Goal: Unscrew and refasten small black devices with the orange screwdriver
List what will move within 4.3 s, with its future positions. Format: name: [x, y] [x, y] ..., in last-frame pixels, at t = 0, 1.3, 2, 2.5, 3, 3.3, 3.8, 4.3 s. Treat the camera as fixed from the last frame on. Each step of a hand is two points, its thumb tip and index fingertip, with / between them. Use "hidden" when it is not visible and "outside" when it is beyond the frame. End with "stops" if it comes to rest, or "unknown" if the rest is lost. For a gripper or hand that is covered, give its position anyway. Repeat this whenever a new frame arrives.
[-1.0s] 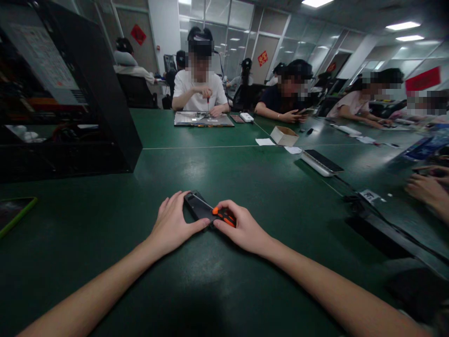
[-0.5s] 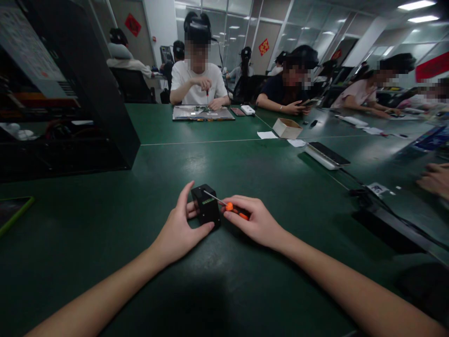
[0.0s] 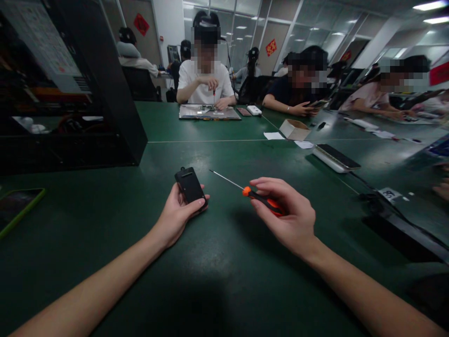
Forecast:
orange and black screwdriver: [248, 192] [240, 204] [240, 203] [241, 209] [243, 207] [240, 209] [234, 212] [235, 211]
small black device with green circuit board: [191, 189] [194, 191] [194, 191] [196, 191] stops
flat black cover plate: [192, 188] [198, 189] [198, 191] [201, 191] [204, 194] [202, 195] [205, 194] [201, 194]
right hand: [252, 203]/[251, 192] [255, 214]/[251, 207] [256, 216]/[249, 208] [253, 221]/[241, 216] [253, 217]/[247, 209] [250, 223]/[246, 208] [252, 229]/[242, 224] [254, 228]/[243, 226]

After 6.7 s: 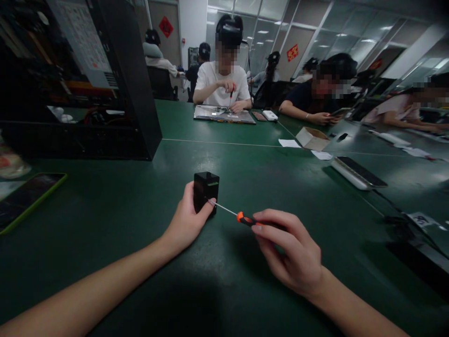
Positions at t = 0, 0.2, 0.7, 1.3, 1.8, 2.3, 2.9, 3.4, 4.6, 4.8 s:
orange and black screwdriver: [244, 219] [244, 217] [243, 217] [234, 228] [235, 228] [238, 229] [240, 229] [239, 230] [226, 226] [225, 226]
small black device with green circuit board: [206, 194] [206, 194] [207, 195] [195, 188] [197, 188] [199, 189] [201, 190] [201, 190] [195, 191] [201, 194]
flat black cover plate: [211, 196] [212, 195] [212, 196] [196, 185] [198, 184] [201, 186] [202, 187] [202, 188] [195, 187] [202, 191]
left hand: [213, 200]/[206, 185] [214, 200]/[207, 184] [214, 200]/[208, 185] [188, 180]/[201, 182] [190, 177]/[201, 186] [197, 176]/[202, 186] [198, 177]/[203, 185] [197, 178]/[204, 185] [187, 181]/[201, 189] [192, 180]/[207, 192]
right hand: [261, 237]/[250, 233] [259, 234]/[253, 227] [257, 232]/[253, 222] [241, 238]/[232, 222] [243, 237]/[233, 223] [245, 237]/[235, 225] [248, 237]/[236, 224] [248, 238]/[235, 225] [232, 238]/[222, 219] [232, 235]/[223, 221]

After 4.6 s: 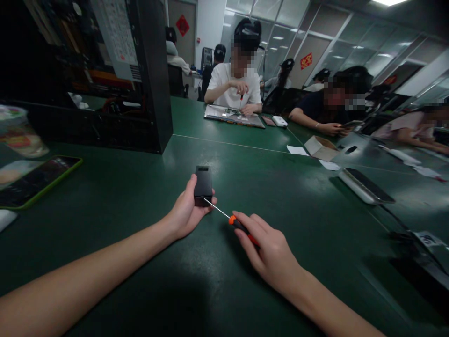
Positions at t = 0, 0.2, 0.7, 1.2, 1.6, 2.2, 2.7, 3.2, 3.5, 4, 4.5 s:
orange and black screwdriver: [234, 222] [232, 222] [245, 213] [247, 213] [240, 220] [256, 213] [231, 209] [244, 212] [248, 209] [247, 208] [244, 210]
small black device with green circuit board: [203, 186] [210, 189] [214, 194] [215, 193] [217, 192] [215, 194] [207, 187] [208, 188] [206, 190] [215, 198] [214, 197]
flat black cover plate: [203, 182] [211, 186] [216, 191] [216, 189] [217, 190] [215, 191] [208, 185] [209, 186] [207, 185] [216, 195] [215, 195]
left hand: [196, 175]/[210, 184] [203, 175]/[216, 188] [218, 189]/[221, 194] [220, 190]/[221, 193] [222, 193]/[220, 184] [225, 197]/[211, 171] [219, 187]/[201, 168] [217, 187]/[204, 168] [206, 178]/[215, 182] [217, 185]/[221, 176] [217, 184]/[219, 175]
right hand: [239, 234]/[230, 215] [238, 231]/[230, 217] [250, 218]/[244, 213] [252, 220]/[245, 212] [243, 229]/[232, 209] [267, 225]/[252, 214] [243, 233]/[229, 211] [258, 227]/[244, 212] [262, 225]/[248, 210] [258, 225]/[244, 208] [251, 222]/[239, 204]

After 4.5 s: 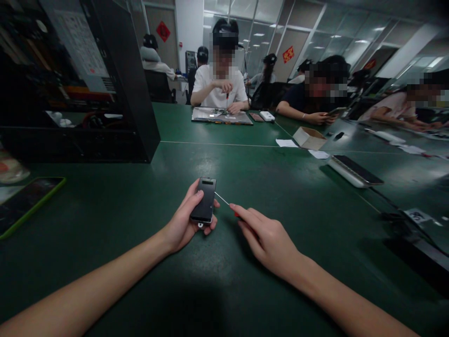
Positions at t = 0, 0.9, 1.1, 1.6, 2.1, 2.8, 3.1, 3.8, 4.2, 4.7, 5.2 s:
orange and black screwdriver: [235, 212] [227, 203] [226, 201] [226, 198] [239, 209] [236, 208] [230, 208] [225, 212] [222, 215] stops
small black device with green circuit board: [203, 202] [205, 201] [205, 201] [208, 207] [207, 207] [208, 209] [209, 209] [219, 212] [214, 208] [228, 215] [298, 183]
flat black cover plate: [204, 200] [210, 201] [211, 200] [214, 206] [210, 207] [212, 208] [216, 208] [236, 216] [244, 205] [246, 208] [248, 210]
left hand: [204, 190]/[208, 180] [212, 198]/[198, 179] [213, 198]/[199, 180] [215, 202]/[203, 184] [202, 191]/[205, 182] [206, 192]/[207, 182] [210, 196]/[208, 182] [222, 218]/[217, 185] [221, 208]/[214, 187] [220, 231]/[228, 196] [235, 259]/[250, 226]
right hand: [243, 224]/[230, 206] [245, 227]/[229, 205] [248, 226]/[227, 203] [235, 219]/[224, 197] [239, 216]/[230, 200] [241, 213]/[234, 203] [237, 219]/[232, 203] [243, 212]/[239, 218] [249, 206]/[252, 210] [221, 241]/[228, 197] [275, 188]/[286, 161]

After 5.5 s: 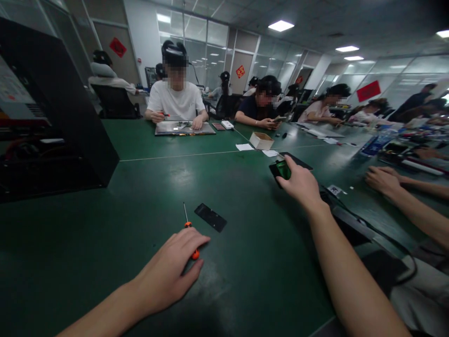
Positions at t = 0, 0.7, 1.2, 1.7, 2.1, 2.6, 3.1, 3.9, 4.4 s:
small black device with green circuit board: [281, 173] [289, 192] stops
flat black cover plate: [210, 217] [206, 216] [214, 217] [228, 196] [297, 169] [298, 178] [298, 178] [294, 177] hidden
left hand: [199, 260]/[214, 242] [201, 266]/[213, 250] [202, 268]/[213, 256] stops
right hand: [277, 177]/[285, 157] [211, 218]/[214, 200] [219, 223]/[214, 213] [233, 200]/[235, 198] [292, 169]/[295, 169] [294, 177]/[300, 176] [298, 177]/[300, 177] [294, 176]/[292, 175] [289, 176]/[292, 173]

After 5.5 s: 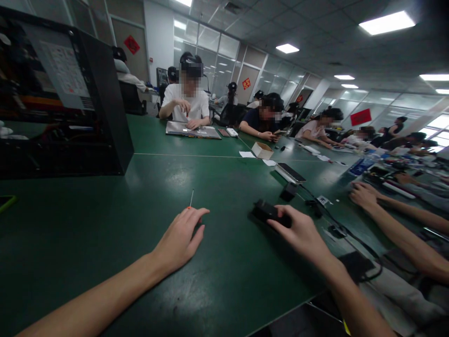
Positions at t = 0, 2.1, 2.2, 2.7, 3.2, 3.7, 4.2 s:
orange and black screwdriver: [190, 207] [179, 213] [180, 214] [177, 209] [188, 204] [195, 213] [209, 190]
small black device with mounting tab: [271, 214] [201, 223] [201, 223] [202, 227] [202, 227] [202, 227] [203, 223]
left hand: [203, 226]/[210, 215] [195, 209]/[196, 202] [196, 209]/[196, 202] [192, 210]/[192, 199] [183, 218]/[183, 199] [193, 216]/[199, 204] [196, 219]/[200, 207]

